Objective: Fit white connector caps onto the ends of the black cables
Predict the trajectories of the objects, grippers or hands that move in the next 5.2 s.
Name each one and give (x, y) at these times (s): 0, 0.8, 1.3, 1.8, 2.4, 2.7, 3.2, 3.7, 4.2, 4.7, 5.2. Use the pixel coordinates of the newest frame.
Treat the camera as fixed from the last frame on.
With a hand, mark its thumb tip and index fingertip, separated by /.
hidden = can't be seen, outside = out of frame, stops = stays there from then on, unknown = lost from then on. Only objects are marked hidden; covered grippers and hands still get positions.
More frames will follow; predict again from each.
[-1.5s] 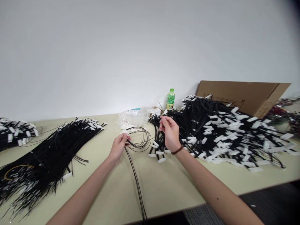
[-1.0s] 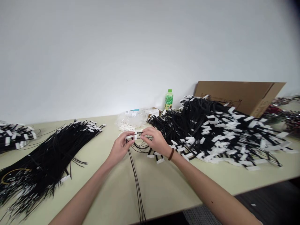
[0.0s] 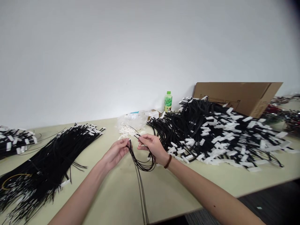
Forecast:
black cable bundle with white connectors: (142, 165) (146, 165) (145, 166) (138, 140) (139, 140) (140, 141) (140, 142) (140, 145) (139, 144) (140, 137) (141, 137)
left hand: (130, 141)/(131, 141) (130, 141)/(132, 140) (134, 142)/(134, 145) (123, 138)/(125, 139) (130, 138)/(131, 141) (133, 140)/(134, 143) (133, 140)/(133, 143) (134, 140)/(134, 145) (132, 139)/(134, 142) stops
right hand: (140, 138)/(140, 139) (139, 141)/(139, 143) (137, 143)/(136, 146) (165, 117)/(164, 118) (142, 138)/(141, 142) (141, 140)/(140, 143) (140, 141)/(140, 143) (141, 141)/(139, 145) (140, 143)/(136, 143) (135, 152)/(131, 153) (135, 151)/(132, 153)

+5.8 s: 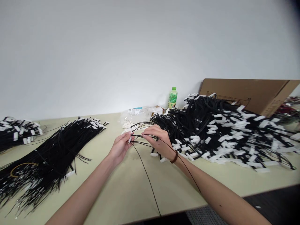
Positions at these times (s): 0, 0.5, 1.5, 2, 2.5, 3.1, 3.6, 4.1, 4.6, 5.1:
black cable bundle with white connectors: (142, 134) (141, 131) (139, 130) (142, 131) (143, 133) (142, 132) (142, 137) (142, 138) (143, 138) (143, 140)
left hand: (133, 132)/(134, 133) (132, 131)/(132, 133) (126, 128)/(127, 130) (129, 130)/(130, 132) (132, 132)/(133, 133) (131, 131)/(132, 132) (136, 134)/(136, 136) (137, 134)/(137, 136) stops
right hand: (144, 135)/(141, 136) (141, 141)/(140, 142) (143, 138)/(145, 141) (167, 113)/(166, 115) (153, 126)/(150, 127) (151, 130)/(149, 135) (146, 135)/(142, 137) (145, 137)/(145, 141) stops

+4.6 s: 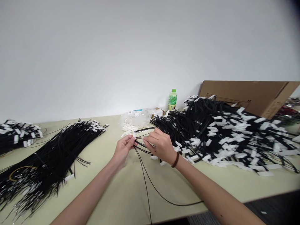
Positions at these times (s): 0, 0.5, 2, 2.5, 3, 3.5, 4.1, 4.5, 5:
black cable bundle with white connectors: (142, 141) (143, 144) (142, 134) (143, 136) (144, 140) (143, 139) (144, 141) (148, 154) (147, 153)
left hand: (137, 138)/(137, 140) (138, 138)/(138, 141) (131, 134)/(132, 137) (130, 135)/(131, 138) (133, 135)/(134, 139) (133, 135)/(134, 139) (134, 136)/(135, 139) (139, 139)/(139, 146) (139, 138)/(139, 145)
right hand: (145, 140)/(146, 145) (145, 141)/(144, 145) (141, 142)/(138, 142) (171, 116)/(168, 113) (147, 136)/(144, 139) (147, 136)/(144, 138) (148, 137)/(144, 139) (142, 143)/(140, 145) (143, 142)/(141, 143)

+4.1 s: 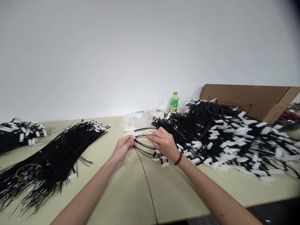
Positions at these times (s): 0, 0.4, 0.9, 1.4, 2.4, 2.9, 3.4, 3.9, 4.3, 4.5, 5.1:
black cable bundle with white connectors: (146, 142) (150, 155) (149, 154) (149, 154) (139, 134) (141, 136) (146, 139) (144, 139) (144, 139) (144, 139) (145, 145)
left hand: (136, 137)/(137, 140) (141, 140)/(141, 147) (141, 139)/(141, 146) (141, 140)/(142, 145) (127, 134)/(127, 136) (129, 134)/(130, 137) (135, 136)/(136, 139) (135, 136)/(135, 139) (134, 136)/(135, 139) (134, 136)/(135, 139) (138, 138)/(139, 141)
right hand: (150, 138)/(146, 140) (144, 144)/(142, 146) (145, 143)/(143, 144) (146, 142)/(144, 145) (140, 153)/(134, 154) (151, 132)/(148, 134) (165, 124)/(162, 118) (149, 139)/(147, 141) (150, 138)/(148, 140) (150, 138)/(148, 141) (146, 142)/(145, 145)

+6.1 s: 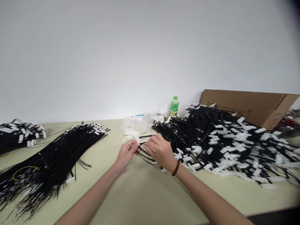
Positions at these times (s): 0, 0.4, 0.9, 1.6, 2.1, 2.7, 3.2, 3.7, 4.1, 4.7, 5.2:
black cable bundle with white connectors: (146, 150) (149, 152) (137, 141) (140, 135) (156, 132) (170, 109) hidden hidden hidden hidden hidden
black cable bundle with white connectors: hidden hidden hidden hidden hidden hidden hidden hidden hidden (80, 152) (86, 149)
left hand: (141, 143)/(140, 147) (137, 141)/(138, 144) (113, 136)/(114, 137) (113, 135)/(112, 137) (126, 136)/(125, 137) (129, 140)/(129, 139) (128, 140)/(128, 140) (93, 142)/(94, 139) (95, 144)/(96, 144) (94, 138)/(92, 139) (106, 132)/(106, 131)
right hand: (146, 145)/(146, 148) (152, 139)/(148, 138) (169, 124)/(168, 128) (175, 122)/(175, 126) (186, 100)/(187, 106) (182, 98)/(188, 106) (172, 156)/(176, 160) (116, 164)/(120, 165) (117, 166)/(120, 168) (119, 164)/(121, 168) (118, 157)/(118, 160)

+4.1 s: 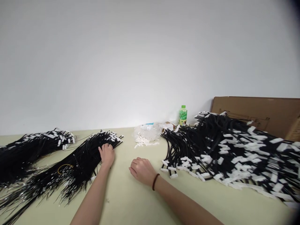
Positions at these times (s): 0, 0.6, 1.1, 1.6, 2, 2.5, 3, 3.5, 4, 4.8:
black cable bundle with white connectors: hidden (101, 155) (106, 153) (120, 159) (136, 149) (141, 145) (147, 149) (143, 166) (147, 183) (148, 186)
small white connector cap: hidden hidden hidden hidden hidden hidden (127, 156) (128, 157) (137, 147) (141, 149)
left hand: (112, 149)/(113, 149) (111, 144)/(110, 144) (121, 139)/(121, 138) (143, 148)/(145, 148) (137, 151)/(133, 152) (120, 161)/(122, 159) unknown
right hand: (131, 168)/(133, 171) (132, 167)/(134, 171) (132, 161)/(131, 163) (144, 143)/(142, 148) (158, 136)/(157, 139) (171, 131)/(168, 135) (172, 130)/(172, 133) (162, 134)/(162, 137) (140, 152)/(139, 153) (143, 149)/(141, 148)

